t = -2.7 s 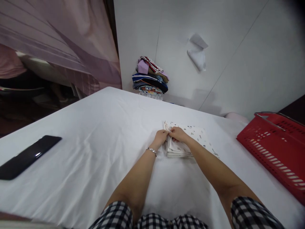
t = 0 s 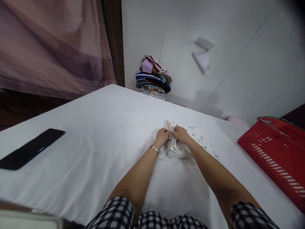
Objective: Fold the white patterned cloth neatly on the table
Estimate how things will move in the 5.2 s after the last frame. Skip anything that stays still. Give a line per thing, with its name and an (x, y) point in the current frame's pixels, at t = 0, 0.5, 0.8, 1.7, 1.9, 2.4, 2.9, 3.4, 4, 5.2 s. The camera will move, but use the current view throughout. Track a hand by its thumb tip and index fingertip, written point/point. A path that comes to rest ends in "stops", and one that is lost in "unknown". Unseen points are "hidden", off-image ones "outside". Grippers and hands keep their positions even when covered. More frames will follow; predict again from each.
left hand: (169, 132)/(170, 133) (167, 131)/(169, 130) (167, 132)/(168, 130) (168, 130)/(168, 130) (168, 129)/(168, 129) (167, 125)/(167, 128) (168, 138)/(166, 136) (167, 137)/(167, 139) (173, 132)/(167, 134) (169, 138)/(166, 136)
right hand: (173, 133)/(173, 133) (173, 133)/(174, 132) (176, 132)/(175, 130) (174, 132)/(174, 132) (174, 133)/(173, 132) (173, 134)/(172, 132) (171, 134)/(172, 131) (169, 136)/(170, 133) (172, 135)/(171, 133) (170, 121)/(170, 120)

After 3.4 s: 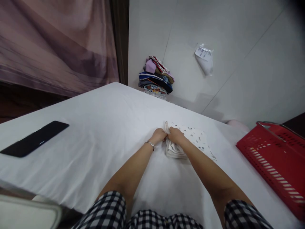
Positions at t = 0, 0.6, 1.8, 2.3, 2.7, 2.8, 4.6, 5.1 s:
left hand: (166, 136)/(167, 138) (173, 131)/(166, 133) (168, 136)/(166, 135) stops
right hand: (169, 135)/(170, 132) (171, 134)/(171, 132) (170, 120)/(170, 120) (169, 124)/(165, 120) unknown

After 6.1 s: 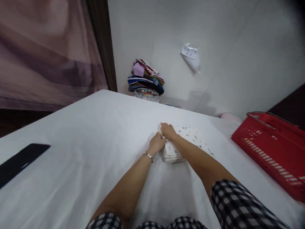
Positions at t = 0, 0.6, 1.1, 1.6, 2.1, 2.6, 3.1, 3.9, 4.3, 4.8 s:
white patterned cloth: (183, 142) (182, 140) (176, 140) (168, 139) (166, 140) (165, 141) (166, 141) (165, 141) stops
right hand: (161, 128)/(159, 125) (177, 129)/(174, 126) (209, 151)/(208, 149) (192, 154)/(191, 150) (191, 157)/(189, 152) (186, 157)/(186, 150) (188, 158)/(188, 151) (189, 150)/(187, 147) (187, 143)/(182, 141) (183, 136)/(180, 134)

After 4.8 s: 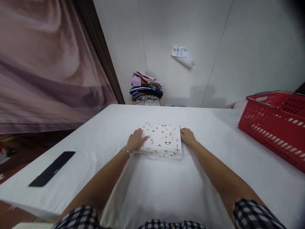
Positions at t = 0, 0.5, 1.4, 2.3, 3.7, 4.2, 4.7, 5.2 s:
left hand: (147, 136)/(144, 131) (146, 136)/(142, 131) (150, 132)/(146, 126) (150, 132)/(146, 127) (152, 127)/(148, 123) (147, 124)/(147, 122) (135, 140)/(133, 136) (140, 147)/(142, 147)
right hand: (180, 132)/(178, 131) (179, 132)/(177, 129) (182, 127)/(183, 124) (161, 149)/(164, 139) (165, 132)/(170, 127) (161, 138)/(165, 131) (176, 144)/(176, 138) (160, 148)/(159, 148)

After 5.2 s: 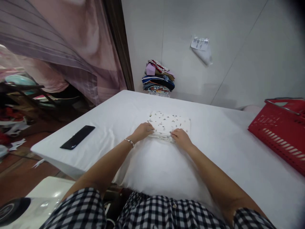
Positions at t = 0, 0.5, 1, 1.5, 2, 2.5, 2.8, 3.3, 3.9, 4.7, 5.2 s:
left hand: (154, 131)/(154, 131) (153, 132)/(153, 133) (153, 133)/(154, 133) (151, 132)/(152, 134) (151, 133)/(152, 134) (150, 133)/(153, 133) (151, 137)/(153, 134) (149, 133)/(151, 133) (148, 134)/(151, 134) (146, 134)/(153, 132) (156, 124)/(157, 121)
right hand: (172, 134)/(170, 135) (173, 135)/(171, 138) (171, 136)/(169, 135) (172, 137)/(169, 138) (172, 137)/(169, 138) (172, 137)/(169, 138) (170, 141)/(169, 138) (171, 140)/(169, 137) (171, 140)/(168, 138) (184, 145)/(179, 139) (178, 133)/(176, 128)

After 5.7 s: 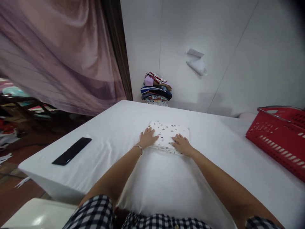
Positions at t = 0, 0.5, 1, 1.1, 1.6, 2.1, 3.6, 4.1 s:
white patterned cloth: (168, 135) (168, 135) (169, 135) (168, 135) (171, 137) (172, 139) (173, 138) (176, 137)
left hand: (159, 135)/(155, 130) (161, 132)/(156, 126) (152, 131)/(147, 130) (151, 132)/(146, 132) (153, 139)/(147, 137) (150, 155)/(155, 147) (158, 150)/(164, 139) (153, 146)/(158, 137)
right hand: (172, 142)/(171, 137) (177, 133)/(179, 128) (187, 147)/(189, 139) (189, 150)/(191, 142) (194, 148)/(196, 141) (203, 161)/(197, 149) (198, 146)/(191, 139) (204, 142)/(198, 135)

